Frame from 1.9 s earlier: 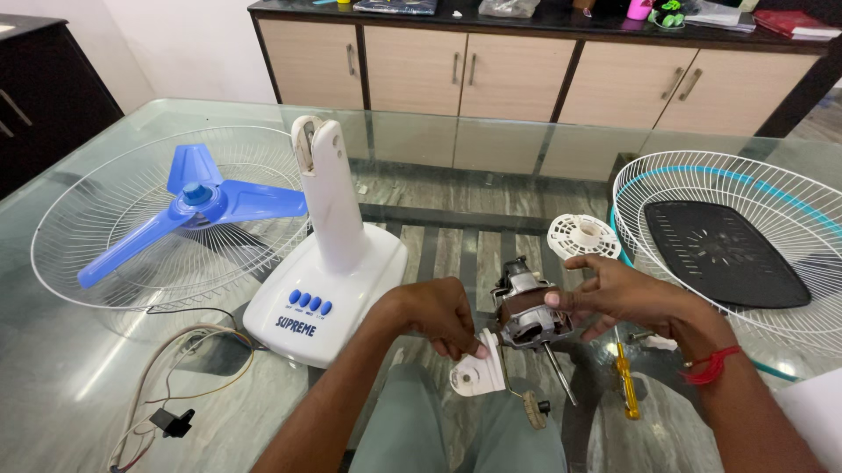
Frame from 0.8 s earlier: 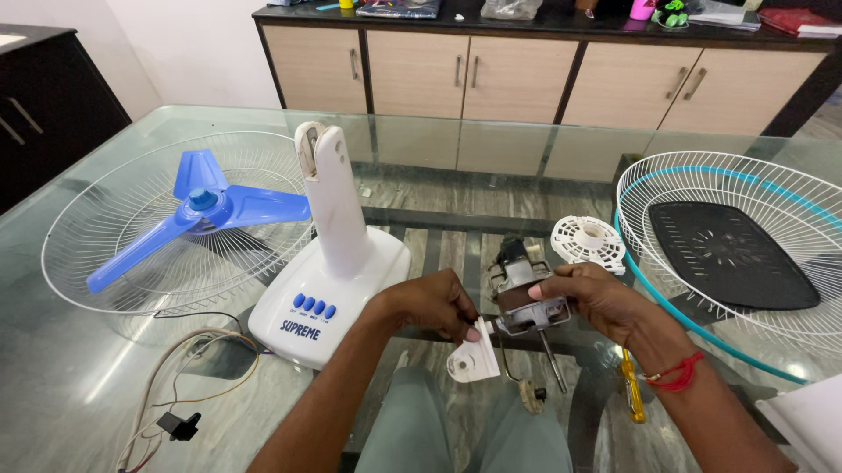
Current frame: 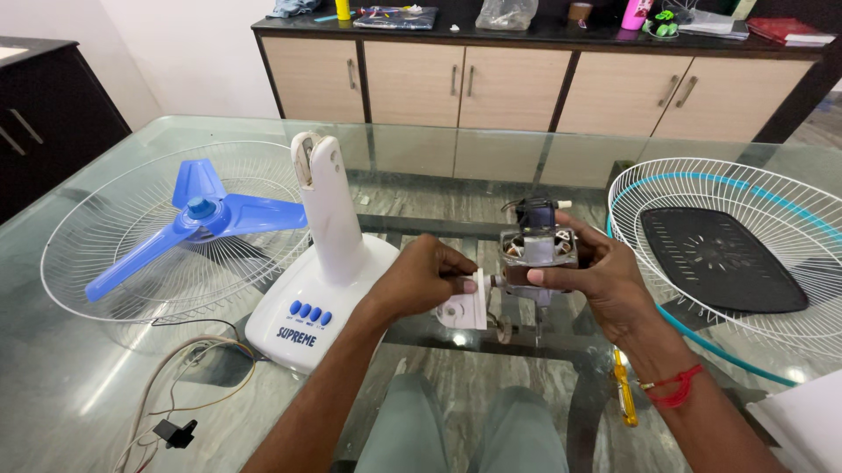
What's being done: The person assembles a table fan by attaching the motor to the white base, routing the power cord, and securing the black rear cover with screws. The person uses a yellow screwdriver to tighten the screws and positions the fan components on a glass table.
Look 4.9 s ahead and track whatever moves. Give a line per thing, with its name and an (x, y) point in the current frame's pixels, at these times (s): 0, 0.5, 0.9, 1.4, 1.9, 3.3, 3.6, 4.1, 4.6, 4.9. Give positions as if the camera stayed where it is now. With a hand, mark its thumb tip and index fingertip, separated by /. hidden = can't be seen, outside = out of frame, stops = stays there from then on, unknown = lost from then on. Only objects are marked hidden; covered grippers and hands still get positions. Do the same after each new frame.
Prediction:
metal fan motor with white bracket: (537, 254) (535, 229) (522, 214) (513, 183) (510, 177) (498, 173) (500, 173) (505, 228) stops
left hand: (474, 288)/(476, 269) (472, 264)/(481, 246) (477, 265)/(479, 246) (482, 261)/(479, 233) (464, 252)/(452, 231) (462, 245)/(450, 227) (463, 245)/(449, 227) (483, 264)/(466, 234) (504, 341)/(500, 293) (459, 322)/(517, 312)
right hand: (537, 281)/(548, 219) (529, 271)/(571, 181) (529, 241)/(570, 166) (535, 181)/(536, 178) (523, 174)/(521, 176) (518, 170)/(519, 174) (514, 165)/(520, 174) (536, 264)/(516, 261) (564, 321)/(511, 290) (457, 410)/(461, 335)

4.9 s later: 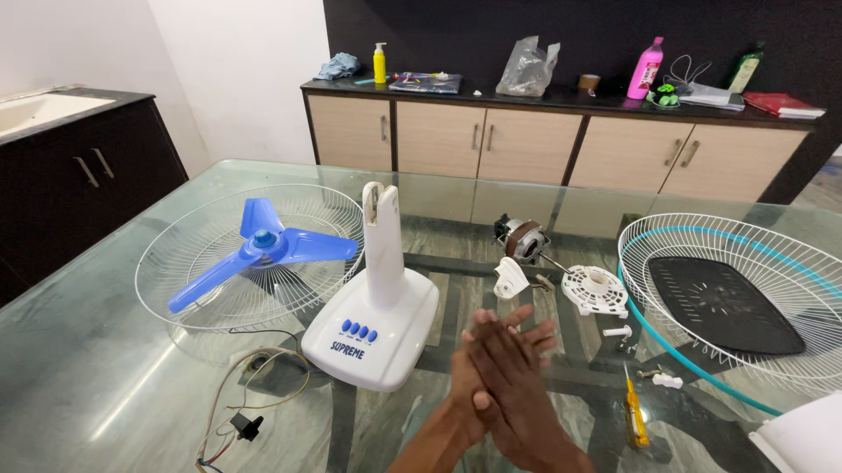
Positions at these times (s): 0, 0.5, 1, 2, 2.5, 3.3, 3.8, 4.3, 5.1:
white fan base with blue buttons: (374, 313) (374, 313) (374, 313) (440, 305) (436, 298) (440, 304) (441, 297) (463, 301) (475, 300)
left hand: (482, 312)/(532, 308) (478, 334)/(460, 293) (346, 286)/(328, 271) (402, 292)/(396, 287) (367, 332)/(336, 301) (375, 335)/(384, 316) (393, 304)/(380, 305) (399, 304)/(396, 313) (391, 307)/(414, 284)
right hand: (479, 381)/(484, 320) (508, 356)/(509, 334) (506, 360)/(507, 352) (509, 330)/(515, 320) (510, 328)/(513, 321) (466, 396)/(474, 320) (469, 381)/(470, 319) (517, 349)/(518, 314) (535, 269)/(546, 255)

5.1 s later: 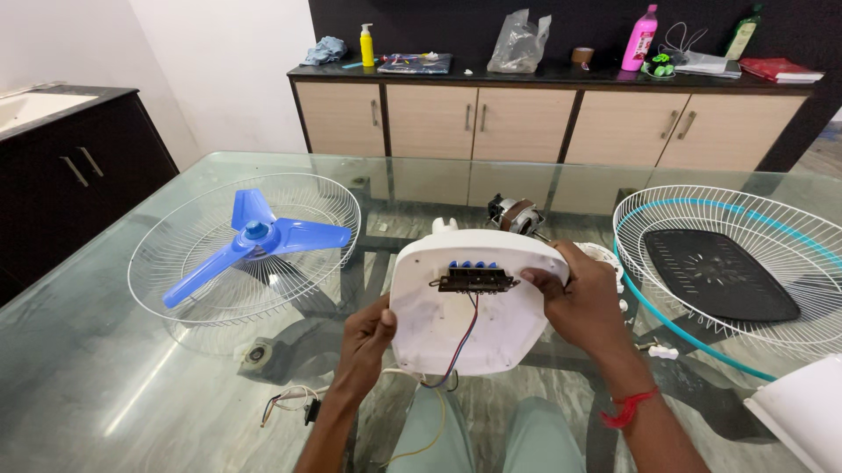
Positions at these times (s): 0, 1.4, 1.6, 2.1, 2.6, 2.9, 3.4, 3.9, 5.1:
white fan base with blue buttons: (471, 302) (465, 286) (459, 281) stops
fan cord with wires and black capacitor: (395, 384) (430, 364) (424, 358) (416, 355) (438, 287) (461, 275) (458, 269) (464, 261) (470, 296)
left hand: (388, 312)/(409, 289) (418, 278)/(406, 245) (415, 262)/(407, 253) (413, 266)/(394, 255) (406, 231)/(383, 212) (450, 267)/(436, 253) (447, 283)/(433, 269) (441, 269)/(448, 268) (437, 270)/(452, 261)
right hand: (529, 270)/(539, 256) (444, 388)/(427, 331) (437, 360)/(436, 326) (427, 375)/(425, 336) (472, 273)/(475, 272) (490, 257)/(487, 261) (499, 246)/(488, 258) (505, 250)/(508, 231) (502, 314)/(503, 280)

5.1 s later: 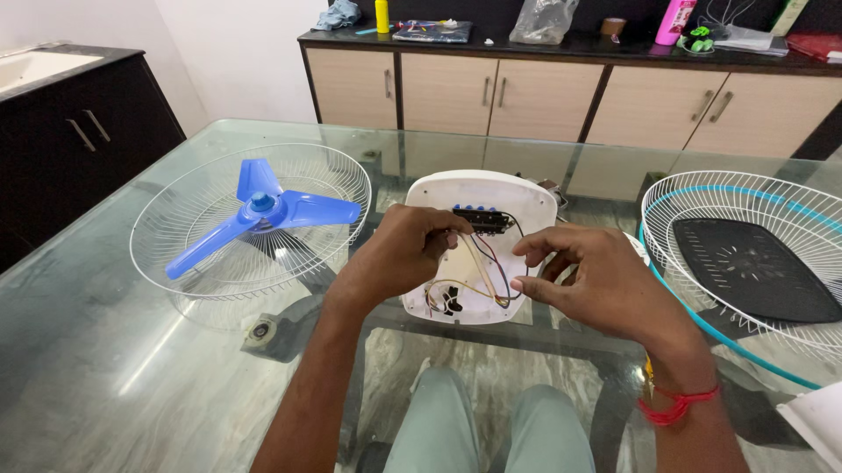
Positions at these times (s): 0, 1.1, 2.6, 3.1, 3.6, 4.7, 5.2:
white fan base with blue buttons: (478, 247) (478, 247) (475, 233) (460, 222) (456, 217) (461, 223) (461, 225)
fan cord with wires and black capacitor: (480, 269) (478, 279) (520, 244) (501, 236) (507, 243) (491, 248) (483, 244)
left hand: (446, 241)/(463, 232) (437, 283)/(438, 274) (412, 213)/(406, 153) (392, 209)/(383, 149) (386, 206)/(379, 149) (394, 207)/(388, 155) (395, 209)/(386, 153)
right hand: (515, 289)/(517, 253) (495, 294)/(515, 292) (475, 277)/(479, 281) (501, 296)/(479, 281) (553, 263)/(558, 203) (504, 242)/(530, 251) (490, 232)/(525, 254)

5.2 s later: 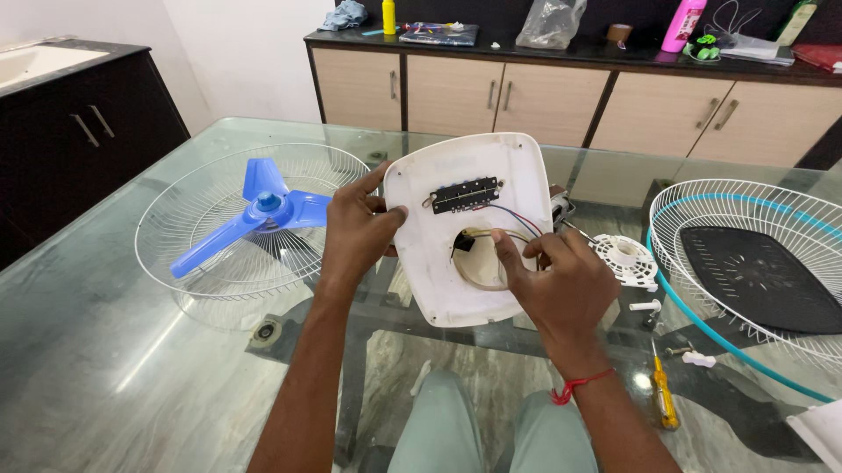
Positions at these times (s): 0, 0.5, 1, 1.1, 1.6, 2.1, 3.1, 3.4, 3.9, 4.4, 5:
white fan base with blue buttons: (468, 230) (473, 235) (460, 222) (460, 218) (455, 216) (453, 215) (458, 242) stops
black vented cover plate: (760, 279) (760, 279) (760, 279) (760, 279) (760, 279) (760, 279) (760, 279) (766, 262) (788, 211) (822, 166) (710, 160)
left hand: (402, 212)/(394, 156) (407, 213)/(401, 159) (395, 211)/(387, 164) (395, 208)/(385, 162) (389, 209)/(379, 164) (392, 208)/(380, 164) (402, 224)/(394, 192) (399, 210)/(379, 174) (386, 180)/(366, 154) (411, 179)/(399, 157) (477, 255)/(473, 251)
right hand: (497, 238)/(532, 260) (492, 258)/(515, 265) (518, 258)/(524, 217) (556, 232)/(557, 195) (543, 255)/(555, 246) (549, 242)/(563, 224) (702, 303)/(728, 300) (710, 299)/(730, 289) (768, 238)/(786, 244) (797, 196)/(812, 196) (817, 172)/(825, 174)

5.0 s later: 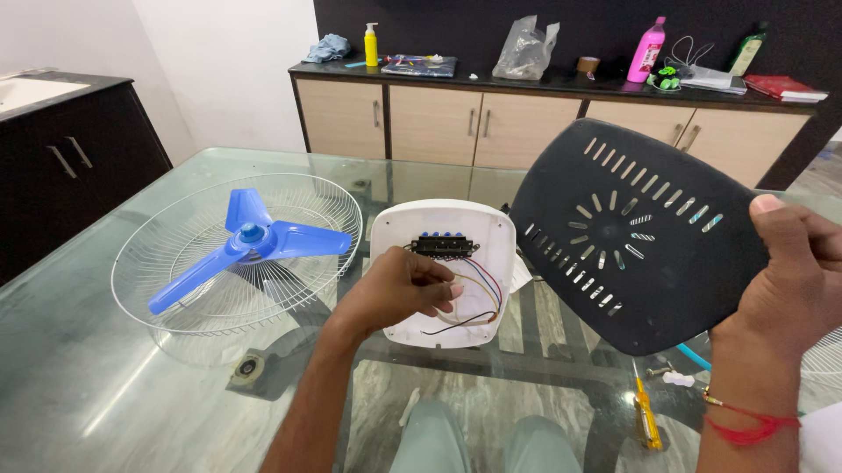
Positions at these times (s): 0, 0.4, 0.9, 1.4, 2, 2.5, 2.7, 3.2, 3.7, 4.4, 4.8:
black vented cover plate: (634, 236) (646, 213) (555, 221) (505, 236) (468, 279) (455, 294) (451, 289) (450, 275) (451, 280) (452, 276) (486, 286)
left hand: (458, 289)/(454, 285) (426, 237)/(427, 228) (419, 225)/(418, 208) (388, 256)/(403, 216) (387, 263)/(393, 232) (389, 271)/(383, 249) (390, 265)/(377, 235) (387, 264)/(378, 228) (390, 268)/(377, 236) (385, 274)/(370, 233) (414, 294)/(402, 235)
right hand: (760, 210)/(767, 212) (789, 219)/(765, 186) (691, 216)/(667, 214) (624, 232)/(620, 237) (538, 306)/(547, 305) (511, 329)/(518, 321) (509, 324)/(517, 319) (510, 308)/(517, 304) (506, 315)/(516, 315) (518, 310)/(529, 302) (547, 271)/(569, 261)

